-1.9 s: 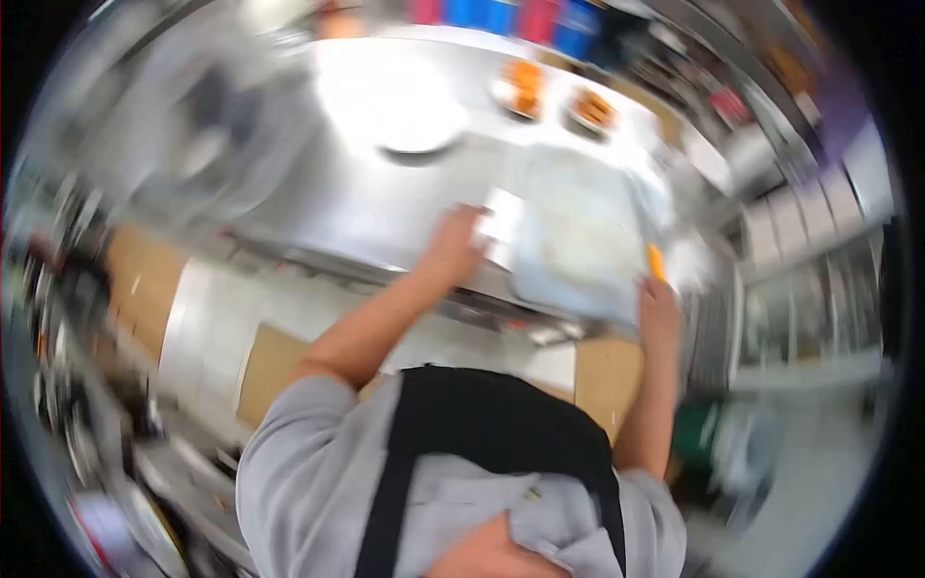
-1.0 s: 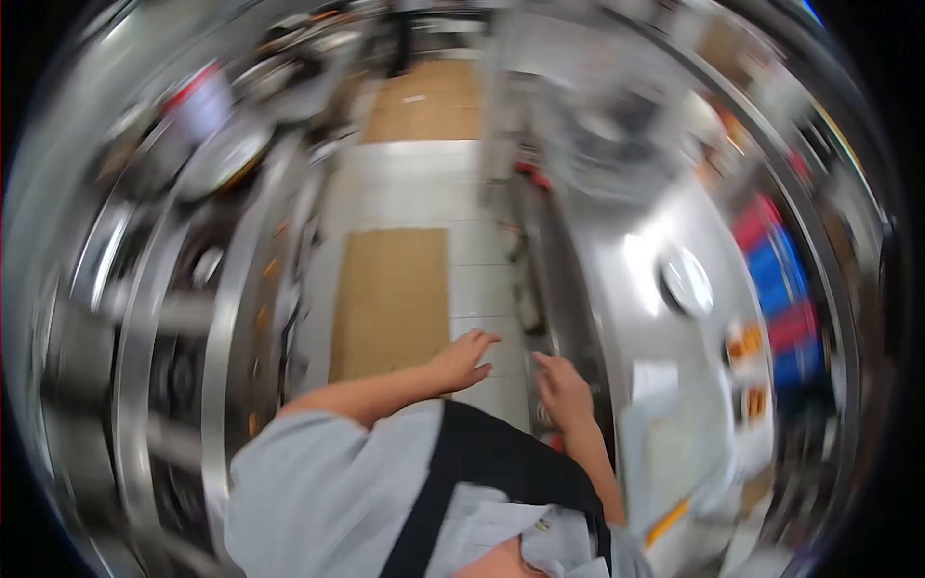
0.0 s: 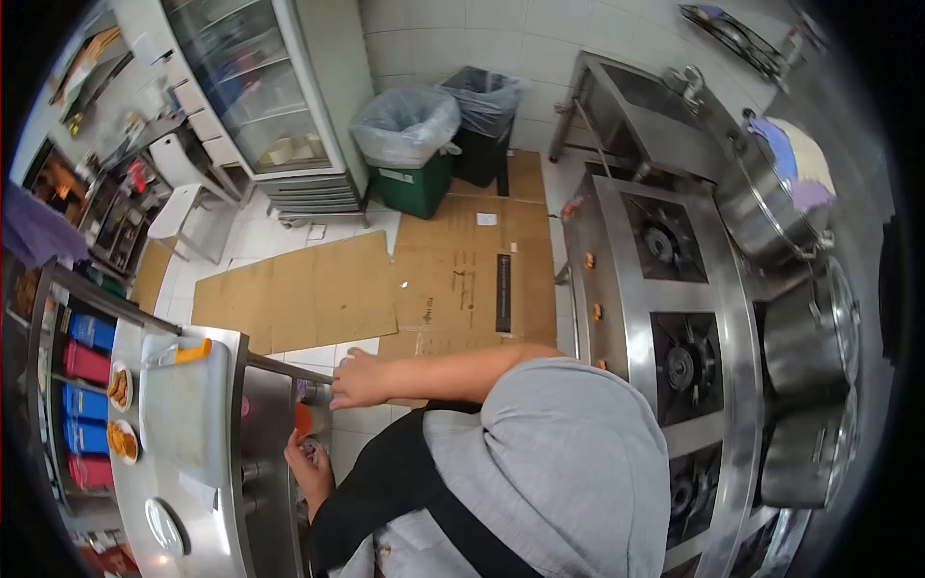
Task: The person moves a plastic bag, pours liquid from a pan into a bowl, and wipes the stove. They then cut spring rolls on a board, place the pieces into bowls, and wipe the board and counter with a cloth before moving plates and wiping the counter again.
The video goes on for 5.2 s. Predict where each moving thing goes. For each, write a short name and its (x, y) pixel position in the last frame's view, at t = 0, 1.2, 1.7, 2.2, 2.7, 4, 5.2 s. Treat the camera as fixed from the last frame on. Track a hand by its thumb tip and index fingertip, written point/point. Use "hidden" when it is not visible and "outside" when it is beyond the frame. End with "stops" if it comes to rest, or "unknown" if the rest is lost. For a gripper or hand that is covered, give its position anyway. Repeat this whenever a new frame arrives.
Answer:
large knife with orange handle: (178, 355) (178, 355) (178, 355) (178, 355) (178, 355) (178, 355) (191, 400)
white paper napkin: hidden hidden hidden hidden hidden (184, 494) (166, 461)
left hand: (320, 446)/(297, 426) (301, 430)/(270, 427) (271, 482)/(245, 465) (260, 531)/(246, 524) (250, 552)/(239, 553) (181, 507)/(183, 494) (166, 457)/(171, 463)
right hand: (339, 409)/(342, 394) (289, 360)/(292, 360) (231, 420)/(217, 425) unknown

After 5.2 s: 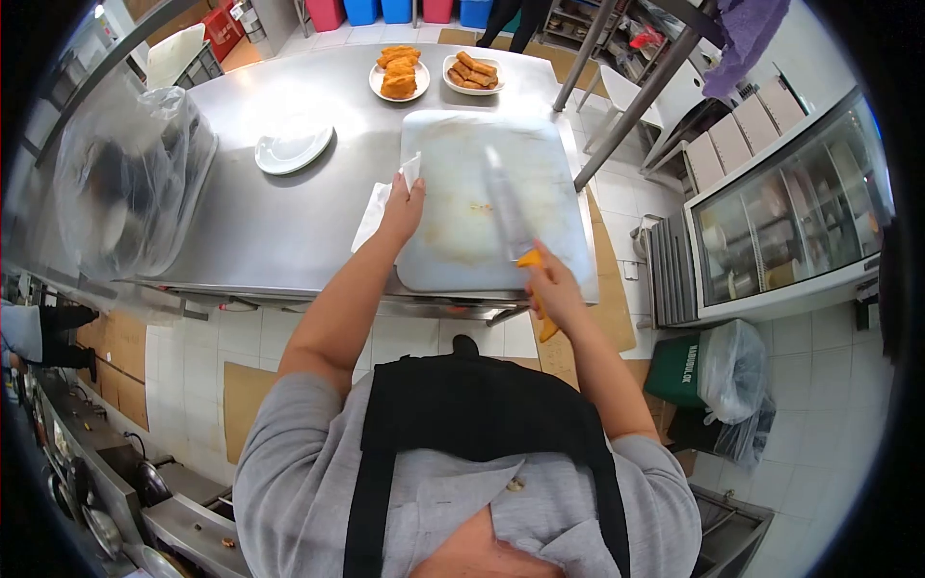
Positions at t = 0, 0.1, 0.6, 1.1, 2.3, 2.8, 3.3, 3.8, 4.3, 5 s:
large knife with orange handle: (519, 241) (559, 243) (513, 249) (501, 256) (451, 218) (438, 251) (561, 275) (511, 257) (494, 240) (485, 228)
white paper napkin: (408, 172) (411, 169) (399, 167) (426, 172) (407, 200) (433, 199) (374, 195) (361, 216) (330, 235) (290, 291)
left hand: (418, 179)/(403, 174) (419, 178)/(401, 173) (404, 171)/(407, 175) (440, 186)/(422, 171) (382, 184)/(411, 172) (401, 183)/(431, 167) (332, 189)/(363, 171) (329, 202)/(352, 187) (318, 216)/(325, 210) (276, 285)/(285, 277)
right hand: (536, 268)/(540, 241) (559, 264)/(566, 241) (528, 272)/(530, 244) (503, 283)/(517, 254) (457, 264)/(470, 218) (461, 331)/(450, 279) (561, 312)/(571, 280) (531, 275)/(535, 248) (517, 257)/(513, 231) (521, 229)/(504, 211)

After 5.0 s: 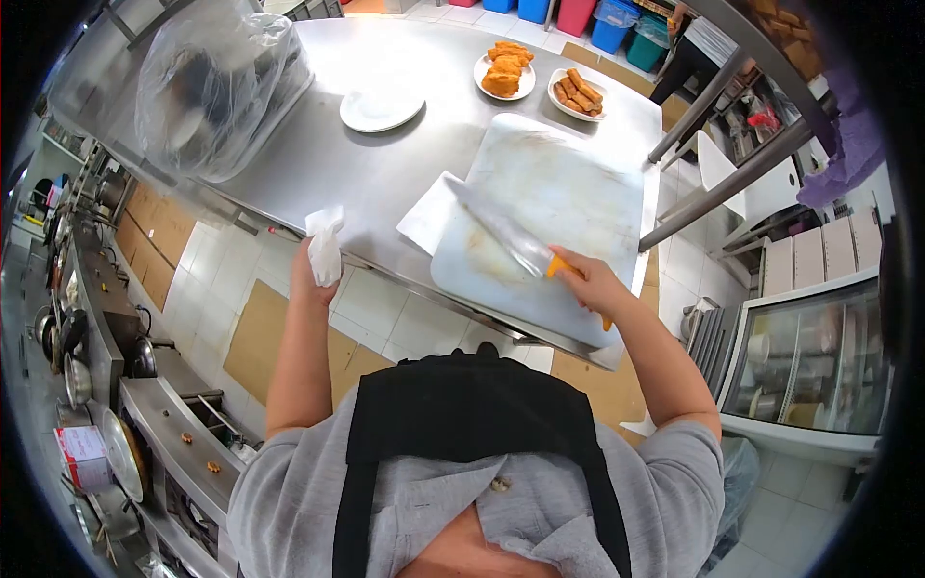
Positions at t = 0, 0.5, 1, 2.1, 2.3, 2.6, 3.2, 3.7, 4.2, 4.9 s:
large knife with orange handle: (532, 254) (539, 266) (529, 290) (597, 281) (593, 291) (630, 307) (629, 291) (573, 299) (448, 283) (400, 321)
white paper napkin: (324, 244) (326, 248) (347, 238) (345, 260) (341, 256) (336, 257) (415, 198) (448, 187) (445, 185) (393, 198)
left hand: (313, 234)/(324, 230) (322, 245)/(329, 238) (335, 239)/(339, 211) (325, 244)/(342, 236) (320, 242)/(336, 235) (316, 243)/(333, 235) (411, 208)/(415, 196) (450, 196)/(462, 197) (442, 193)/(457, 192) (372, 184)/(387, 171)
right hand: (564, 269)/(556, 245) (576, 278)/(567, 256) (545, 315)/(553, 291) (600, 305)/(609, 283) (597, 315)/(607, 292) (630, 325)/(642, 307) (628, 313)/(641, 294) (568, 323)/(587, 300) (447, 311)/(467, 290) (421, 395)/(426, 352)

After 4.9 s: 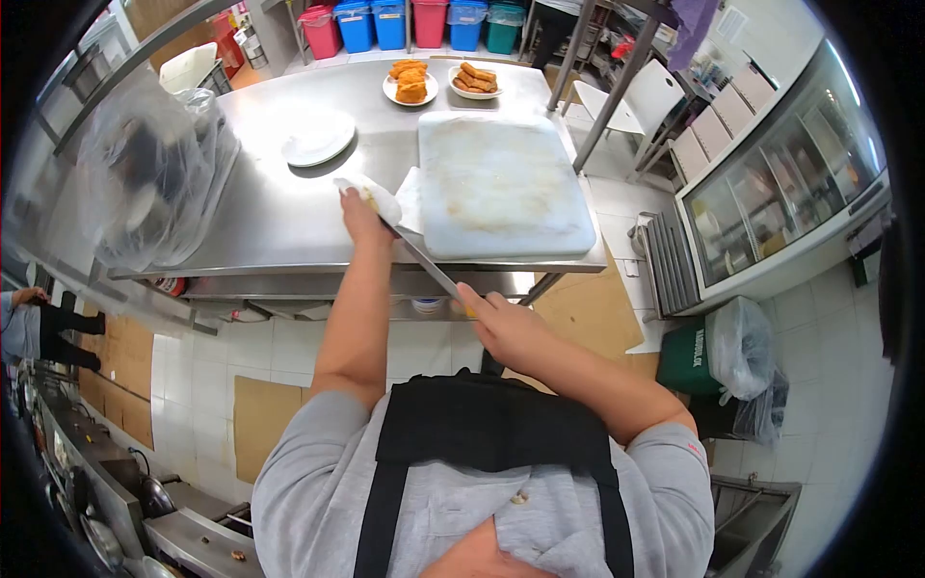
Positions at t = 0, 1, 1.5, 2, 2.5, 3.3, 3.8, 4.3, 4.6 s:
large knife with orange handle: (434, 270) (583, 208) (569, 197) (563, 176) (546, 160) (454, 380) (426, 443) (472, 406) (470, 420)
white paper napkin: (370, 198) (392, 208) (372, 230) (351, 251) (372, 322) (380, 390) (345, 457) (393, 467) (462, 467)
left hand: (350, 188)/(355, 180) (371, 195)/(391, 188) (350, 213)/(365, 205) (332, 242)/(347, 227) (352, 325)/(350, 304) (353, 404)/(358, 374) (334, 476)/(319, 445) (365, 474)/(370, 441) (420, 461)/(435, 431)
right hand: (480, 328)/(467, 286) (590, 230)/(589, 213) (573, 213)/(574, 197) (575, 194)/(569, 178) (562, 171)/(551, 157) (496, 381)/(461, 370) (497, 424)/(465, 440) (536, 406)/(497, 394) (515, 416)/(476, 402)

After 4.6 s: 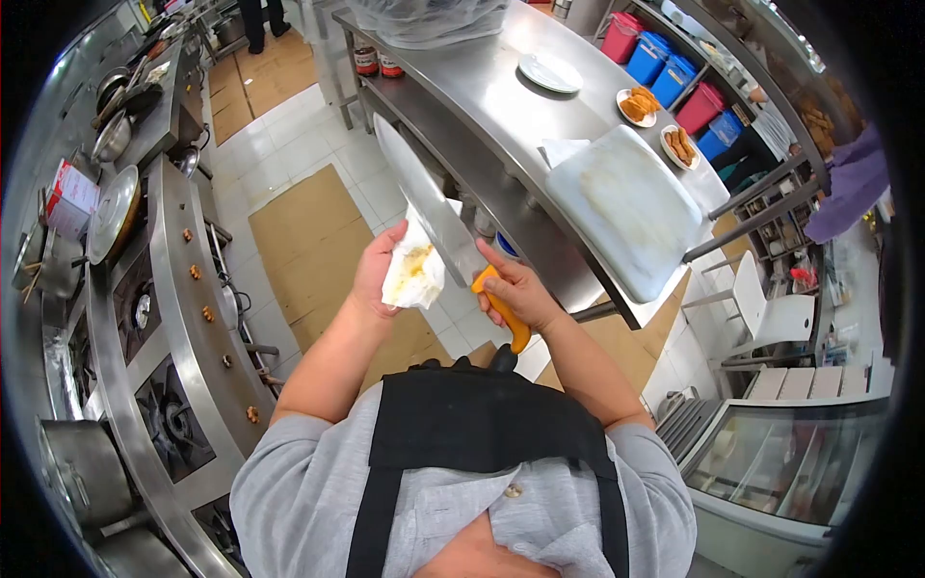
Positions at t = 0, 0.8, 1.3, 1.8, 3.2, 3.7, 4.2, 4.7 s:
large knife with orange handle: (460, 249) (633, 289) (699, 255) (638, 245) (644, 209) (670, 250) (540, 240) (409, 250)
white paper napkin: (416, 266) (455, 202) (559, 180) (513, 148) (487, 212) (452, 228) (389, 270) (391, 251)
left hand: (403, 224)/(436, 220) (450, 180)/(468, 181) (559, 172)/(560, 169) (512, 137)/(521, 143) (483, 199)/(490, 200) (442, 215)/(455, 214) (378, 262)/(390, 257) (381, 247)/(390, 229)
right hand: (486, 283)/(476, 246) (642, 319)/(641, 293) (696, 275)/(705, 254) (642, 263)/(649, 249) (649, 224)/(651, 209) (668, 259)/(674, 246) (551, 262)/(550, 234) (426, 285)/(426, 239)

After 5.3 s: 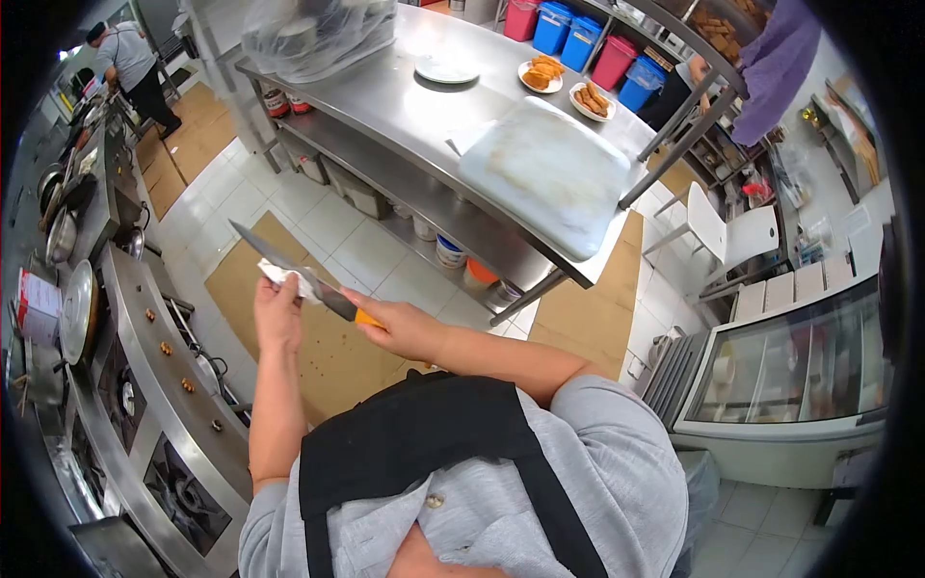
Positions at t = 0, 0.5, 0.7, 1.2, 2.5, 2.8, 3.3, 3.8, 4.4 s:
large knife with orange handle: (327, 295) (555, 219) (580, 197) (578, 183) (497, 127) (426, 101) (424, 116) (564, 190) (453, 173)
white paper napkin: (288, 280) (362, 186) (460, 143) (478, 213) (364, 169) (404, 154) (412, 130) (370, 122) (274, 172)
left hand: (294, 274)/(285, 264) (372, 195)/(367, 187) (453, 155)/(458, 142) (454, 207)/(469, 202) (356, 178)/(364, 169) (400, 154)/(407, 153) (420, 133)/(421, 132) (375, 121)/(375, 129) (282, 168)/(277, 173)
right hand: (366, 331)/(346, 289) (558, 248)/(564, 223) (587, 222)/(592, 198) (596, 206)/(592, 186) (523, 164)/(505, 136) (443, 145)/(434, 117) (434, 156)/(427, 127) (568, 219)/(573, 206) (483, 190)/(472, 172)

